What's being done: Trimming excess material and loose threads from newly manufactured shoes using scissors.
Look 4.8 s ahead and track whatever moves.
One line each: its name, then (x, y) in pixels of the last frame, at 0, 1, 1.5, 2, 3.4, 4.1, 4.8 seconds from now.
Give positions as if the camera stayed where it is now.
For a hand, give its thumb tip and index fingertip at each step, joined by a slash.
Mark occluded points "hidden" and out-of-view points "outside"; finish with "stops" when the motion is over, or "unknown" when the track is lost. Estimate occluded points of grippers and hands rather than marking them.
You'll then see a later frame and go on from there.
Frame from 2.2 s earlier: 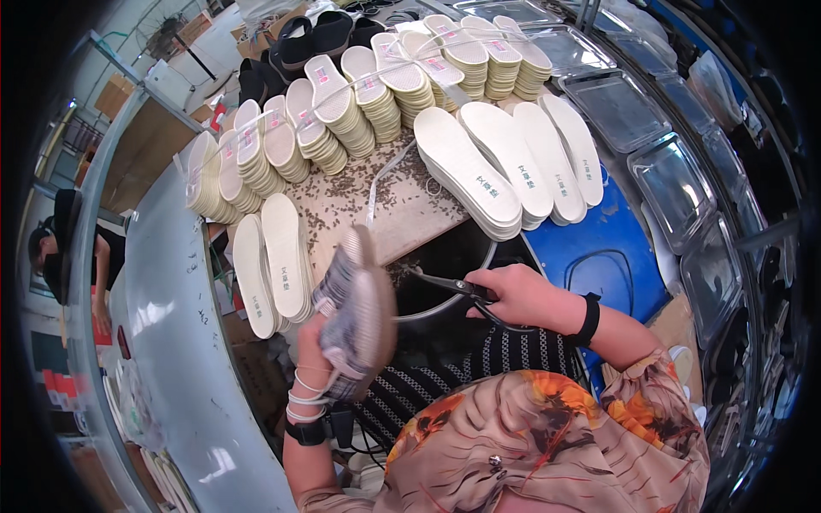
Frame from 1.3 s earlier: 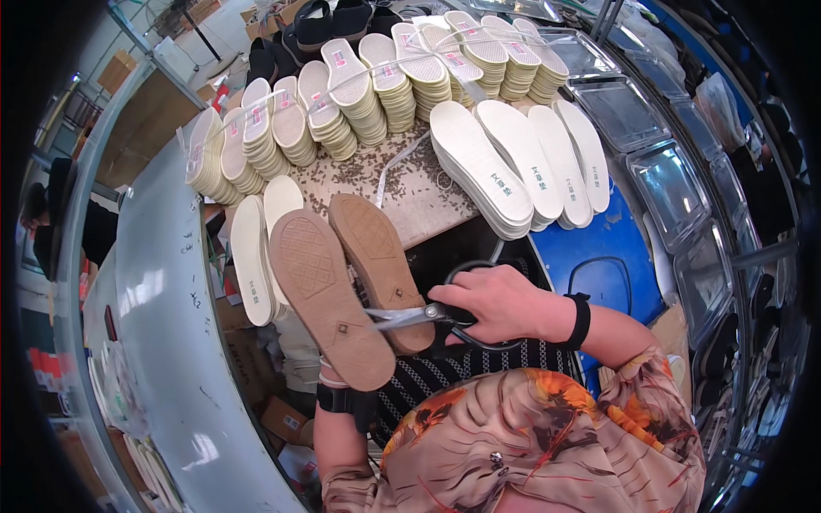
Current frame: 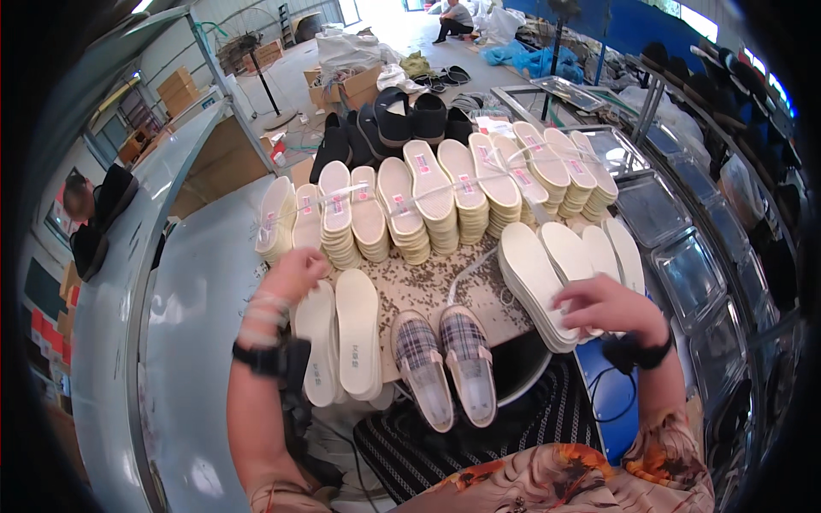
white insole with pink label: hidden (261, 224) (433, 425) (436, 429) hidden hidden hidden
white insole with pink label: hidden (403, 204) (534, 446) (476, 390) hidden hidden hidden
left hand: (327, 272)/(323, 268) (246, 237)/(241, 233) (396, 455)/(383, 450) (455, 458)/(453, 455) (457, 364)/(446, 359) outside (553, 348)/(555, 334)
right hand: (564, 322)/(560, 310) (447, 198)/(441, 182) (524, 453)/(510, 445) (493, 424)/(484, 411) (484, 411)/(480, 403) (450, 486)/(435, 477) (728, 365)/(737, 369)

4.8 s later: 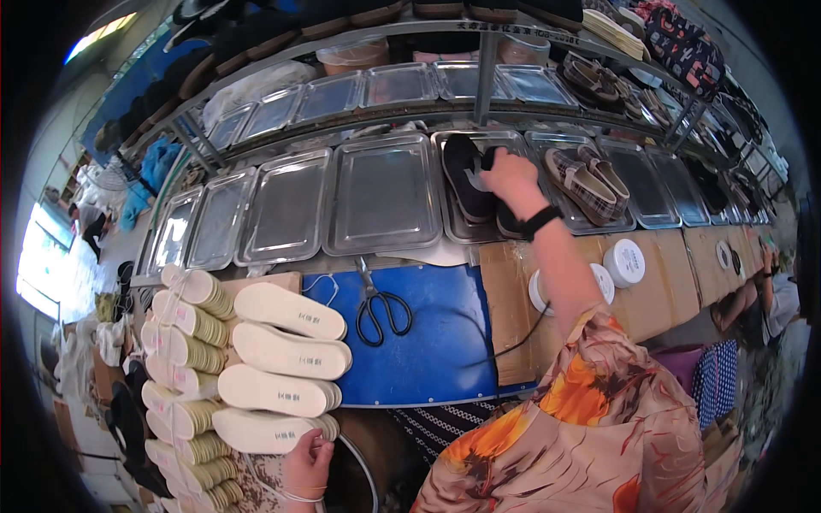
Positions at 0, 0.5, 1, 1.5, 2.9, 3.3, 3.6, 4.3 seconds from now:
black-handled scissors: (377, 305) (377, 305) (377, 305) (377, 305) outside outside (346, 496) (360, 478)
pair of black slip-on shoes: (485, 182) (399, 235) outside (335, 511) outside outside outside outside
left hand: (330, 450)/(320, 437) (346, 477)/(324, 460) outside outside outside outside outside outside
right hand: (474, 185)/(490, 168) (422, 249)/(410, 215) outside (425, 307)/(430, 292) (369, 508)/(331, 503) outside/(357, 510) (372, 504)/(350, 488) (366, 483)/(350, 466)

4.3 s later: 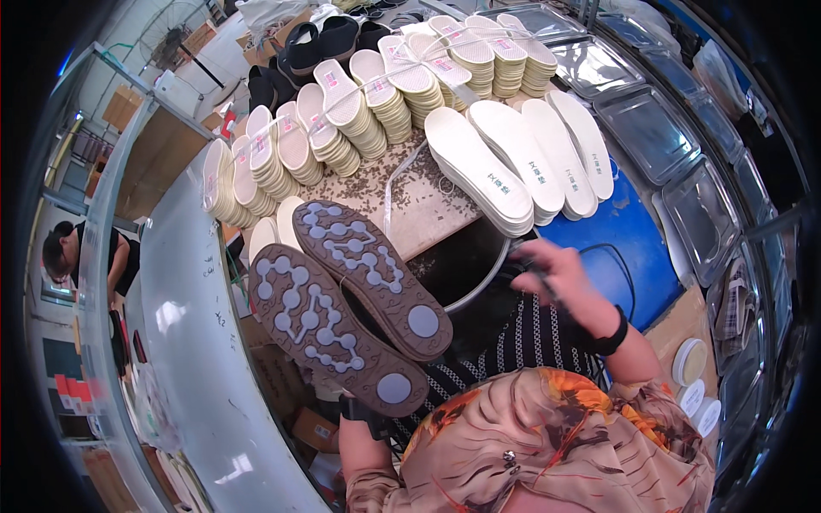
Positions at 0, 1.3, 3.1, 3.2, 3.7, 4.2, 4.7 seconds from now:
black-handled scissors: (536, 272) (461, 232) (476, 258) (475, 258) (454, 259) (457, 246) (459, 250)
pair of black slip-on shoes: (351, 301) (401, 264) (400, 264) (399, 264) (402, 267) (405, 264) (397, 265)
left hand: (384, 304)/(374, 288) (396, 263)/(387, 249) (399, 275)/(401, 276) (397, 274)/(400, 276) (393, 277)/(395, 282) (385, 329)/(374, 315) (460, 324)/(439, 311)
right hand: (518, 283)/(519, 258) (466, 242)/(466, 221) (495, 262)/(483, 238) (496, 261)/(482, 238) (469, 262)/(462, 244) (457, 255)/(458, 237) (447, 260)/(451, 236)

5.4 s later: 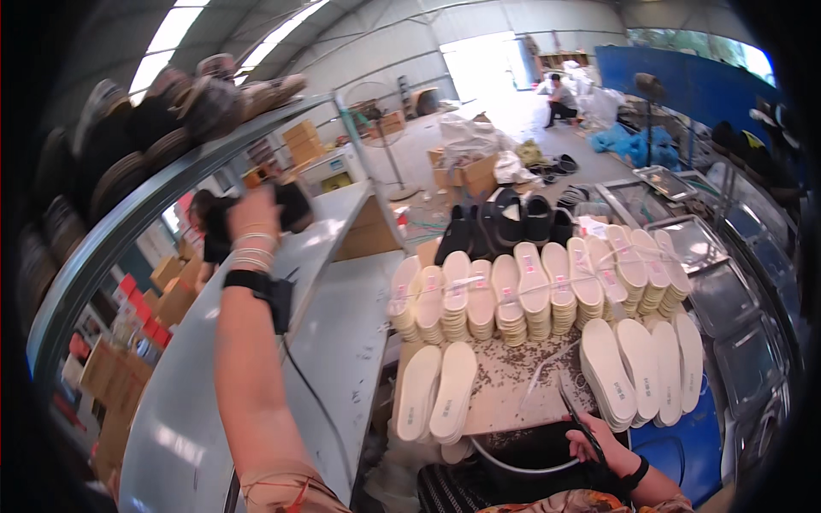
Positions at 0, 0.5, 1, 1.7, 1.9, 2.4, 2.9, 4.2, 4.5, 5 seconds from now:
black-handled scissors: (584, 430) (703, 420) (639, 450) (521, 476) (498, 459) (614, 440) (593, 439) (554, 453) (555, 456) (562, 462)
pair of black slip-on shoes: (257, 215) hidden hidden (250, 248) stops
pair of plaid slip-on shoes: hidden hidden (763, 421) (548, 399) (528, 413) (523, 430) (506, 461) (455, 429) (467, 433) (491, 431)
left hand: (289, 207)/(275, 204) (546, 389)/(560, 369) (569, 468)/(575, 453) (521, 424)/(512, 409) (492, 438)/(483, 428) (499, 441)/(502, 433) (475, 461)/(484, 457) (474, 452)/(483, 445) (465, 452)/(477, 447) (470, 446)/(484, 443)
right hand: (569, 436)/(565, 421) (680, 439)/(696, 410) (745, 444)/(762, 419) (537, 477)/(524, 445) (509, 469)/(503, 442) (598, 455)/(599, 435) (582, 463)/(586, 438) (549, 478)/(556, 447) (561, 470)/(559, 449) (563, 476)/(564, 455)

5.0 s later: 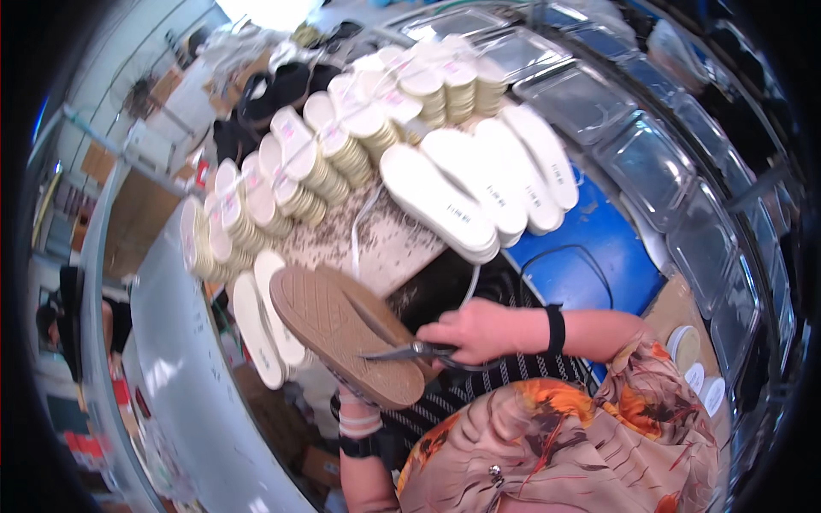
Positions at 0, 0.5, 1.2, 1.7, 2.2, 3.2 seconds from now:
black-handled scissors: (423, 350) (600, 247) (605, 253) stops
pair of plaid slip-on shoes: (349, 333) (363, 311) stops
white insole with pink label: hidden hidden (293, 136) (256, 317) (342, 454) (362, 362)
white insole with pink label: hidden hidden (351, 102) (498, 221) (458, 331) (396, 313)
left hand: (337, 363)/(354, 348) (354, 315)/(345, 315) (309, 168)/(308, 158) (202, 349)/(207, 340) (276, 426)/(285, 417) (399, 402)/(360, 367)
right hand: (447, 356)/(430, 331) (601, 248)/(608, 237) (383, 132)/(371, 123) (509, 144)/(494, 118) (418, 335)/(403, 322) (418, 340)/(414, 331)

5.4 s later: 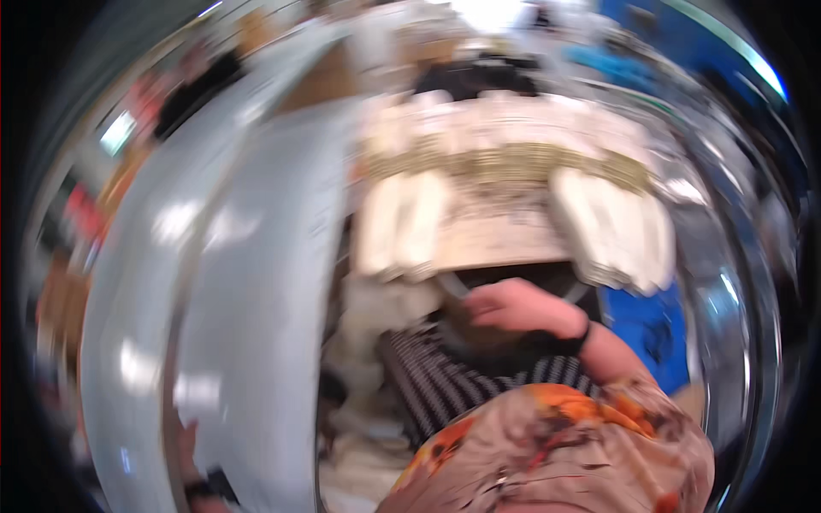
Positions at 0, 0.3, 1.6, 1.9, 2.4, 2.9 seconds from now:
black-handled scissors: (657, 336) (657, 336) (657, 336) (657, 336) (641, 325) (573, 282)
pair of black slip-on shoes: hidden (760, 403) (639, 244) (495, 255) (493, 256) (456, 311)
left hand: (196, 498)/(179, 486) (424, 315)/(426, 290) (534, 273)/(527, 245) (439, 274)/(423, 254) (471, 270)/(455, 271) (424, 320)/(434, 295)
right hand: (475, 322)/(466, 308) (585, 299)/(577, 281) (613, 293)/(617, 280) (492, 297)/(490, 285) (642, 337)/(653, 319) (566, 314)/(563, 279)

